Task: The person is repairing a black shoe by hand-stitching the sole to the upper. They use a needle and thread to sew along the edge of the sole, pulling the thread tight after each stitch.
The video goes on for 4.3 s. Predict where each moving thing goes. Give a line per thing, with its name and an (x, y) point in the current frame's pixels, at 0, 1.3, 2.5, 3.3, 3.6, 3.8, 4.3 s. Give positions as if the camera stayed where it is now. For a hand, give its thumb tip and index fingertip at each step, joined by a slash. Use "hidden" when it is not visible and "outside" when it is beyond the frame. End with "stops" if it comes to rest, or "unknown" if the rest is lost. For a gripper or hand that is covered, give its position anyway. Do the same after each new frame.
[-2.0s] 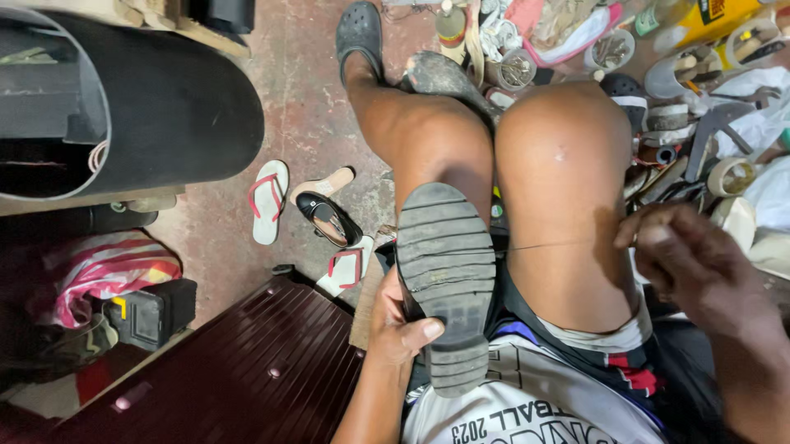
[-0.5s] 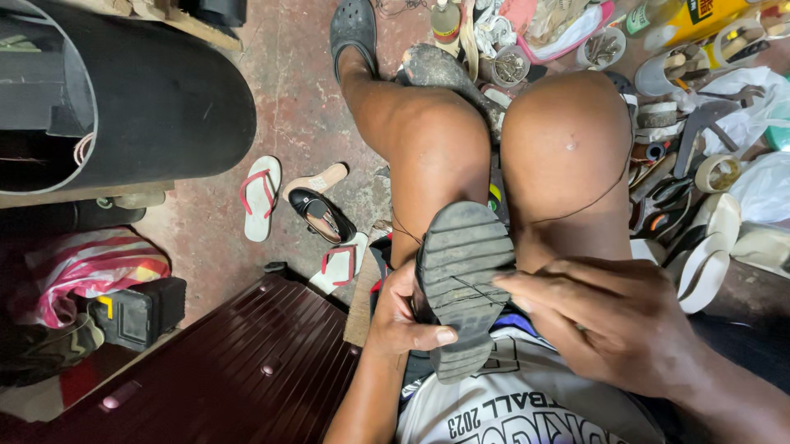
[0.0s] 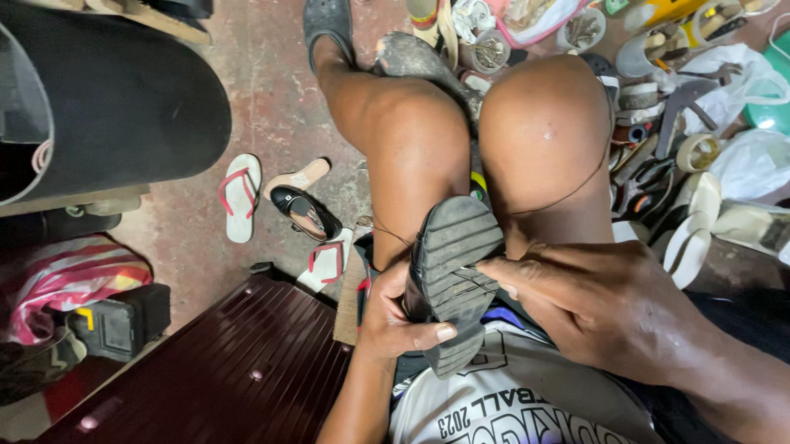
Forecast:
black strap shoe: (452, 284) (485, 230) (572, 265) (573, 262) (566, 261) (553, 257) (527, 256)
black thread: (570, 195) (570, 195) hidden (524, 194) (510, 199) (498, 201) (589, 174)
left hand: (444, 331)/(456, 258) (487, 274)/(478, 236) (521, 247)/(502, 218) (479, 242)/(471, 239) (464, 273)/(470, 256) (446, 272)/(444, 257) (480, 245)/(503, 255)
right hand: (527, 297)/(494, 265) (546, 238)/(541, 231) (585, 232)/(585, 200) (602, 211)/(595, 195) (608, 217)/(598, 193) (599, 223)/(594, 218) (580, 259)/(564, 239)

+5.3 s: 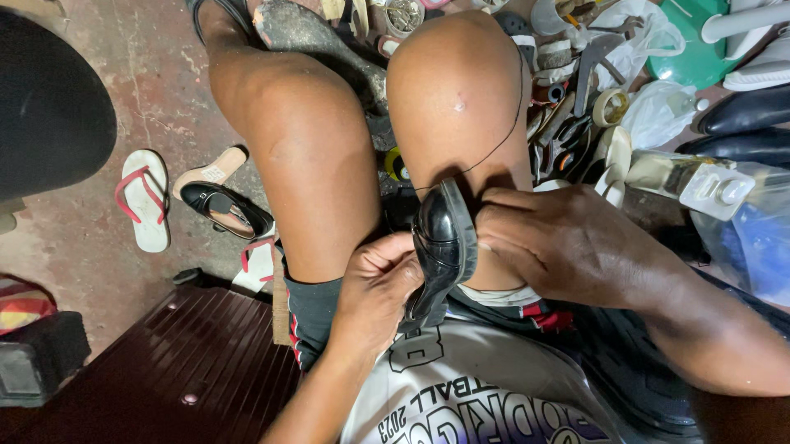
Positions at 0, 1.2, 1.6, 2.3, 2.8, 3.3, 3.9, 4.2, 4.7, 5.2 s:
black strap shoe: (441, 253) (438, 240) (457, 219) (428, 263) (430, 291) (412, 256) stops
stitching awl: hidden hidden hidden (478, 210) (508, 255) (486, 209) (476, 187) (465, 177) (460, 170) (463, 164)
black thread: (500, 146) (479, 132) (474, 140) (466, 139) (486, 145) (471, 130) (459, 116) stops
left hand: (429, 257)/(441, 247) (406, 252)/(421, 237) (484, 289)/(472, 259) (413, 240)/(422, 154) (416, 280)/(405, 225) (395, 249)/(398, 197) (407, 219)/(408, 202) (402, 217)/(398, 203) (409, 229)/(404, 191) (402, 226)/(402, 206)
right hand: (494, 249)/(486, 232) (527, 184)/(575, 171) (523, 230)/(570, 215) (470, 225)/(478, 203) (488, 277)/(489, 281) (473, 230)/(467, 244) (464, 205)/(466, 228) (462, 189)/(459, 220) (454, 182)/(451, 216) (457, 176)/(453, 208)

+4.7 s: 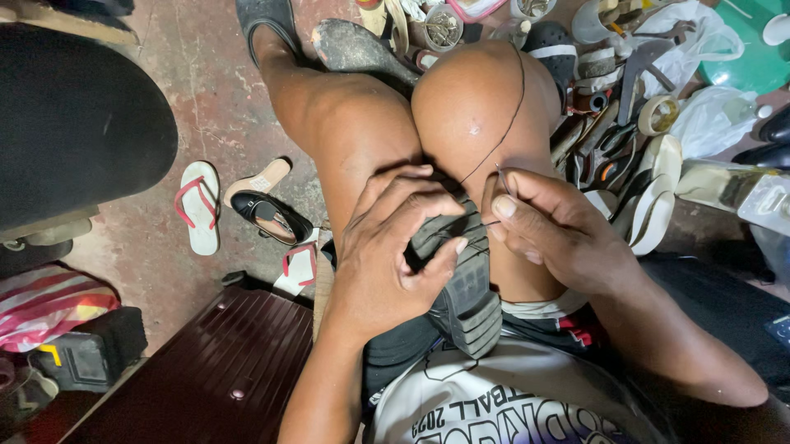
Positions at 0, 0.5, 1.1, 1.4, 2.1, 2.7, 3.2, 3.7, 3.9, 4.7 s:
stitching awl: (506, 187) (509, 182) (507, 185) (516, 213) (486, 233) (494, 255) (496, 250) (506, 244) (510, 241) (529, 231)
black thread: (504, 138) (505, 134) (503, 136) (503, 137) (500, 138) (496, 148) (490, 154) (511, 185) (522, 140) (476, 234)
left hand: (456, 244)/(453, 209) (450, 241)/(450, 223) (437, 240)/(435, 226) (437, 236)/(431, 224) (425, 223)/(422, 214) (400, 268)/(398, 220) (459, 291)/(454, 209) (453, 294)/(398, 195) (457, 293)/(400, 190) (395, 251)/(369, 220)
right hand: (500, 199)/(496, 231) (503, 193)/(498, 224) (494, 201)/(495, 222) (472, 229)/(482, 210) (454, 241)/(459, 227) (459, 248)/(459, 234) (481, 280)/(479, 285) (664, 86)/(659, 68) (683, 123)/(685, 90) (506, 251)/(485, 193)

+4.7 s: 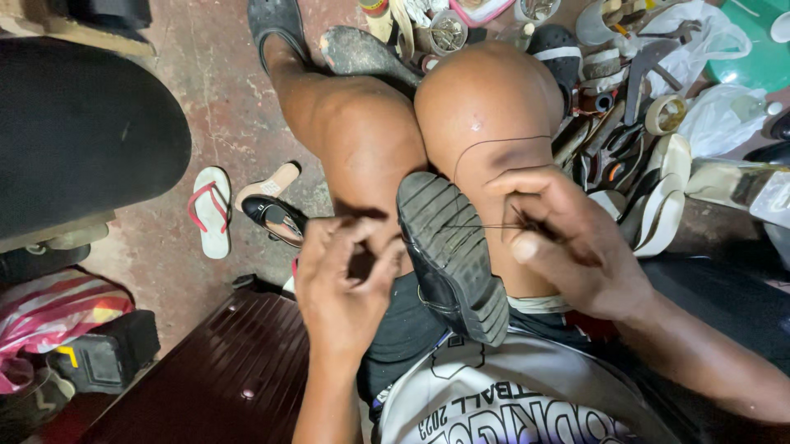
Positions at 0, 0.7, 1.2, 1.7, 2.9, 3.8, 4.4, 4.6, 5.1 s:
black strap shoe: (451, 257) (449, 268) (426, 260) (437, 254) (442, 255) (442, 255) (442, 244) (424, 262) (405, 281)
stitching awl: (533, 222) (495, 227) (460, 235) (473, 230) (553, 184) (513, 150) (494, 201) (484, 211) (460, 236)
black thread: (481, 226) (515, 209) (394, 260) (375, 221) (486, 221) (469, 233) (528, 144) (532, 158) (518, 214)
left hand: (402, 246)/(377, 215) (410, 277)/(383, 295) (277, 294)/(270, 326) (410, 258)/(394, 254) (400, 251)/(391, 250) (399, 243)/(372, 261) (476, 267)/(446, 243) (441, 288)/(424, 243) (405, 326)/(402, 254)
right hand: (511, 242)/(490, 186) (454, 254)/(452, 196) (417, 271)/(426, 210) (442, 275)/(446, 180) (508, 197)/(526, 201) (481, 161)/(498, 186) (475, 186)/(471, 210) (540, 215)/(509, 223) (620, 225)/(583, 190)

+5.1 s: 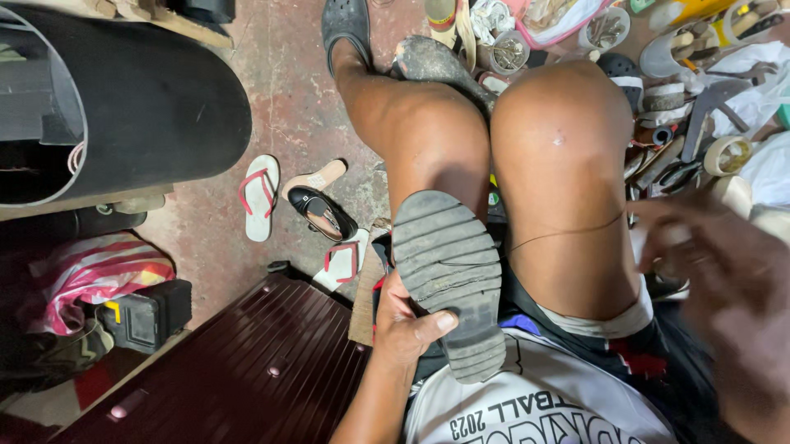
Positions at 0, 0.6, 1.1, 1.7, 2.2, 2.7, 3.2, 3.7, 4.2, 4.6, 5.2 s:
black strap shoe: (449, 281) (456, 286) (474, 284) (503, 274) (516, 267) (530, 275) (571, 281) (565, 283) (529, 276) (521, 278) (520, 279)
stitching awl: (519, 241) (485, 266) (501, 265) (542, 253) hidden hidden hidden hidden hidden hidden hidden
black thread: (568, 232) (591, 222) (591, 222) (591, 222) (591, 222) (437, 259) (479, 247) (529, 234) (577, 217) (612, 205) (603, 214)
left hand: (451, 320)/(454, 253) (466, 328)/(462, 263) (486, 328)/(481, 264) (532, 306)/(516, 274) (533, 294)/(523, 263) (382, 259)/(385, 265) (516, 277)/(515, 231) (480, 292)/(494, 304) (500, 267)/(519, 262) (506, 270)/(517, 266) (511, 277)/(521, 266)
right hand: (685, 250)/(647, 212) (523, 291)/(497, 264) (546, 286)/(519, 259) (600, 270)/(550, 243) (595, 247)/(545, 242) (588, 251)/(581, 242) (635, 267)/(620, 256) (632, 273)/(612, 258) (579, 271)/(578, 262) (589, 271)/(580, 260) (604, 281)/(576, 244)

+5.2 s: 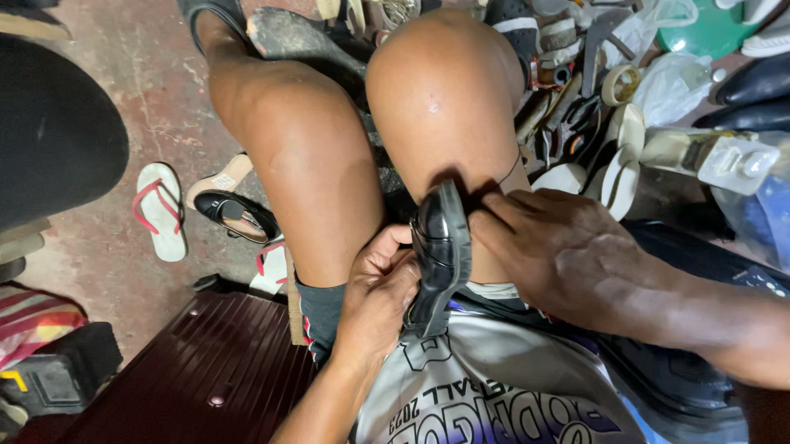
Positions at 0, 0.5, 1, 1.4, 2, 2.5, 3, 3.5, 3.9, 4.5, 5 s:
black strap shoe: (438, 257) (437, 250) (408, 226) (406, 230) (422, 219) (422, 239) (412, 244) (446, 235) (437, 241) (440, 244) (433, 248)
stitching awl: hidden (479, 214) (459, 195) (478, 198) (486, 198) (467, 196) (494, 186) (529, 173) (519, 181) (501, 181) (508, 185)
black thread: (510, 170) (497, 181) (473, 188) (480, 185) (503, 168) (452, 177) (425, 203) (461, 213) (451, 219) (453, 220) (440, 210)
left hand: (425, 259)/(433, 246) (427, 250)/(434, 241) (429, 241)/(343, 196) (422, 243)/(346, 193) (464, 219)/(462, 194) (456, 222)/(435, 174) (391, 209)/(379, 157) (391, 211)/(395, 182) (404, 206)/(398, 167) (433, 222)/(433, 205) (423, 222)/(425, 211)
right hand: (509, 250)/(475, 217) (479, 232)/(509, 212) (462, 227)/(509, 209) (497, 215)/(554, 202) (490, 222)/(496, 203) (479, 221)/(477, 206) (443, 200)/(436, 178) (489, 201)/(485, 202) (482, 211)/(477, 217) (474, 213)/(474, 216) (470, 231)/(457, 205)

